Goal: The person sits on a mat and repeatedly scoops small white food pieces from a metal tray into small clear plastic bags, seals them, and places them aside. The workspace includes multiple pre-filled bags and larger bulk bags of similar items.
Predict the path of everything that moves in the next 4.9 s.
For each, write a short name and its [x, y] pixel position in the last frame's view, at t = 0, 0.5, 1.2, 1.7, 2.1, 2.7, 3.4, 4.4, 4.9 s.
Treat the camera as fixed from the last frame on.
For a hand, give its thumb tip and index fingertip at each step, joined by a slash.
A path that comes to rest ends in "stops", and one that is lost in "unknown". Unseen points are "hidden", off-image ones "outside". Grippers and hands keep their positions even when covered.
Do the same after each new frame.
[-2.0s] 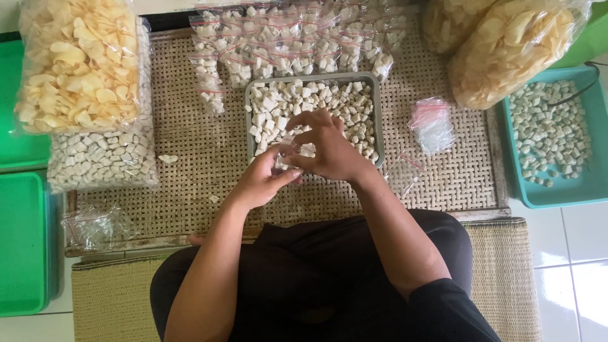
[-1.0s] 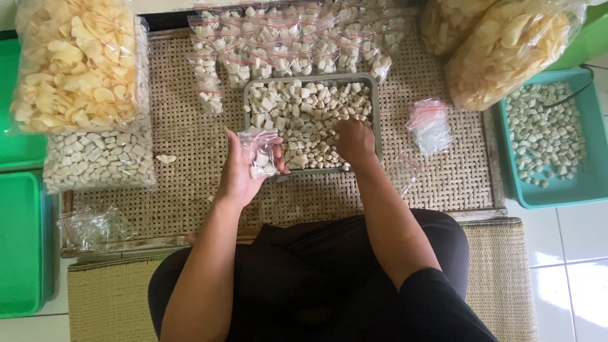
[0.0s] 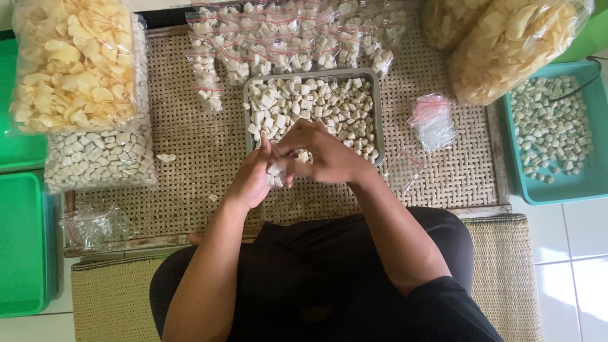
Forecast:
left hand: [268, 134]/[300, 157] [303, 177]/[305, 169] [289, 158]/[292, 148] [275, 144]/[291, 144] [253, 133]/[288, 142] [254, 137]/[290, 139] [294, 167]/[297, 152] [296, 162]/[298, 149] [296, 170]/[301, 147]
right hand: [271, 168]/[268, 161] [289, 162]/[275, 159] [332, 137]/[326, 132] [329, 139]/[325, 135] [291, 129]/[289, 122] [274, 156]/[272, 151] [280, 149]/[275, 148] [283, 154]/[283, 144] [275, 157]/[272, 153]

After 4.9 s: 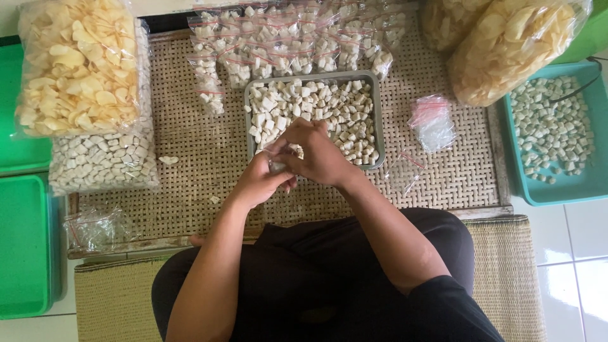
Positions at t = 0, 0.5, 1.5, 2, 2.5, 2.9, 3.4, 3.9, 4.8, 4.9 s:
small zip bag of white pieces: [277, 163] [263, 152] [267, 155] [274, 164] [278, 170] [282, 176] [243, 148] [225, 141] [268, 159] [268, 160]
left hand: [297, 171]/[302, 147] [272, 150]/[281, 146] [255, 136]/[280, 146] [269, 140]/[289, 153] [282, 154]/[295, 160] [292, 169]/[298, 172] [249, 137]/[256, 132] [182, 136]/[229, 117] [257, 134]/[281, 147] [259, 139]/[279, 153]
right hand: [275, 158]/[273, 154] [297, 128]/[296, 123] [293, 133]/[295, 123] [287, 154]/[276, 152] [282, 154]/[281, 155] [286, 151]/[283, 153] [321, 139]/[311, 128] [314, 146]/[300, 137] [272, 145]/[268, 141] [270, 150]/[267, 143]

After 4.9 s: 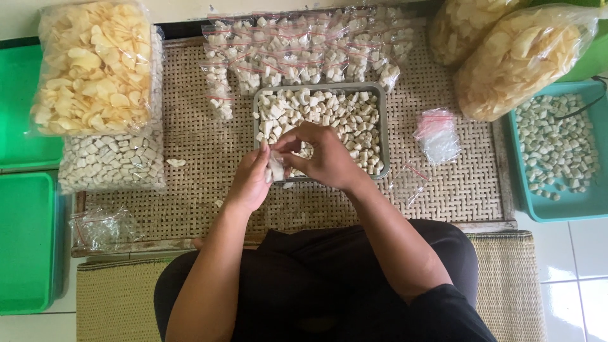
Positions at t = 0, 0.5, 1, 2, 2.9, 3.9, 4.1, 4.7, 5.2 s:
small zip bag of white pieces: [275, 165] [277, 169] [279, 167] [266, 157] [279, 172] [279, 167] [276, 165] [281, 171] [280, 175]
left hand: [267, 144]/[286, 159] [262, 141]/[290, 161] [287, 151]/[294, 160] [250, 133]/[277, 139] [274, 147]/[292, 167] [288, 156]/[289, 136] [285, 150]/[280, 132] [257, 137]/[289, 137] [258, 138]/[283, 132]
right hand: [279, 156]/[276, 149] [272, 158]/[271, 155] [300, 137]/[286, 125] [354, 146]/[357, 146] [286, 166]/[287, 163] [340, 133]/[333, 125] [324, 138]/[324, 127] [314, 136]/[312, 134] [277, 155]/[274, 156]

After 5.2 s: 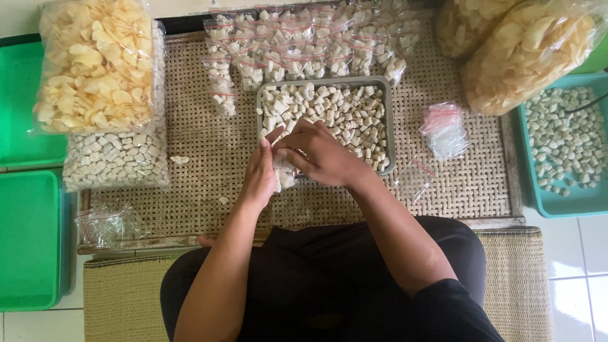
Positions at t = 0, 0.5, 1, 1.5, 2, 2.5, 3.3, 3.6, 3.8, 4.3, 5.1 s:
small zip bag of white pieces: [284, 172] [294, 169] [291, 160] [294, 162] [289, 153] [261, 79] [238, 81] [241, 90] stops
empty clear zip bag: hidden hidden hidden hidden hidden hidden hidden hidden hidden [442, 136] [468, 121]
empty clear zip bag: hidden hidden hidden hidden hidden hidden hidden hidden hidden [442, 136] [468, 121]
left hand: [261, 134]/[286, 127] [286, 146]/[291, 157] [285, 144]/[288, 141] [283, 150]/[283, 146] [276, 145]/[276, 144] [316, 184]/[295, 204] [314, 190]/[305, 199] [318, 190]/[299, 201] [321, 189]/[304, 200] [329, 203]/[320, 212] [324, 195]/[315, 203]
right hand: [281, 152]/[277, 153] [288, 150]/[292, 147] [292, 148]/[295, 143] [289, 150]/[291, 151] [290, 144]/[289, 141] [260, 69]/[259, 74] [240, 72]/[238, 61] [252, 105]/[251, 113] [347, 165]/[344, 164] [437, 152]/[451, 137] [477, 121]/[479, 119]

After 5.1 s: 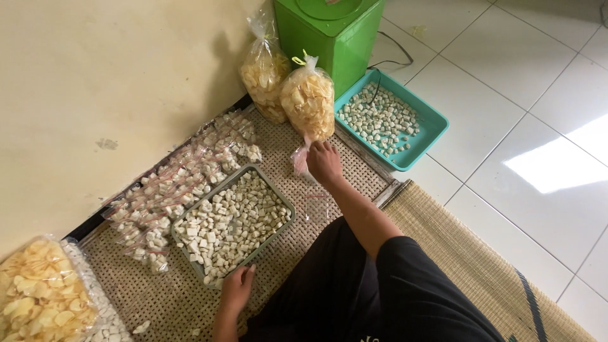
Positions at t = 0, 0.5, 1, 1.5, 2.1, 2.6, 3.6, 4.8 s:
small zip bag of white pieces: [252, 153] [252, 153] [251, 151] [244, 151] [248, 134] stops
empty clear zip bag: [304, 154] [222, 272] [243, 268] [238, 263] [231, 265] [233, 256] [230, 256] [211, 262]
empty clear zip bag: [304, 154] [222, 272] [243, 268] [238, 263] [231, 265] [235, 256] [231, 256] [213, 261]
left hand: [254, 267]/[255, 277] [215, 262]/[226, 254] [238, 266]/[244, 259] [232, 265]/[240, 260] [230, 257]/[239, 272] [229, 251]/[230, 247] [221, 256]/[225, 257] [214, 259]/[215, 260]
right hand: [307, 151]/[310, 148] [218, 277]/[222, 274] [247, 158]/[259, 150] [242, 158]/[248, 153] [258, 158]/[254, 149] [238, 239]/[240, 235] [226, 247]/[226, 248] [219, 267]/[217, 261]

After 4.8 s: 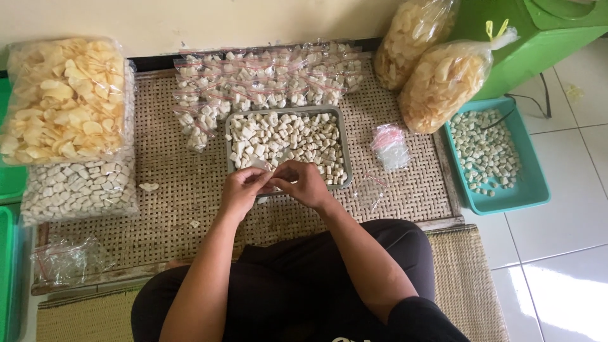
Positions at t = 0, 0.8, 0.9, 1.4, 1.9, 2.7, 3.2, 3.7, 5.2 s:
empty clear zip bag: [266, 174] [273, 173] [270, 172] [272, 173] [273, 172] [265, 171] [238, 161] [258, 160] [267, 174]
empty clear zip bag: [268, 174] [275, 172] [274, 169] [274, 171] [277, 170] [279, 164] [349, 124] [397, 153] [390, 148]
left hand: [270, 173]/[270, 174] [269, 176]/[267, 177] [263, 169]/[267, 172] [271, 177]/[270, 176] [274, 175]/[272, 177] [253, 173]/[248, 166] [237, 166]/[233, 163] [254, 169]/[252, 169] [269, 176]/[259, 168]
right hand: [270, 183]/[271, 177] [279, 174]/[279, 177] [279, 173]/[277, 177] [280, 171]/[276, 175] [280, 171]/[276, 175] [292, 163]/[290, 166] [362, 134]/[365, 133] [410, 153]/[413, 147] [272, 181]/[274, 173]

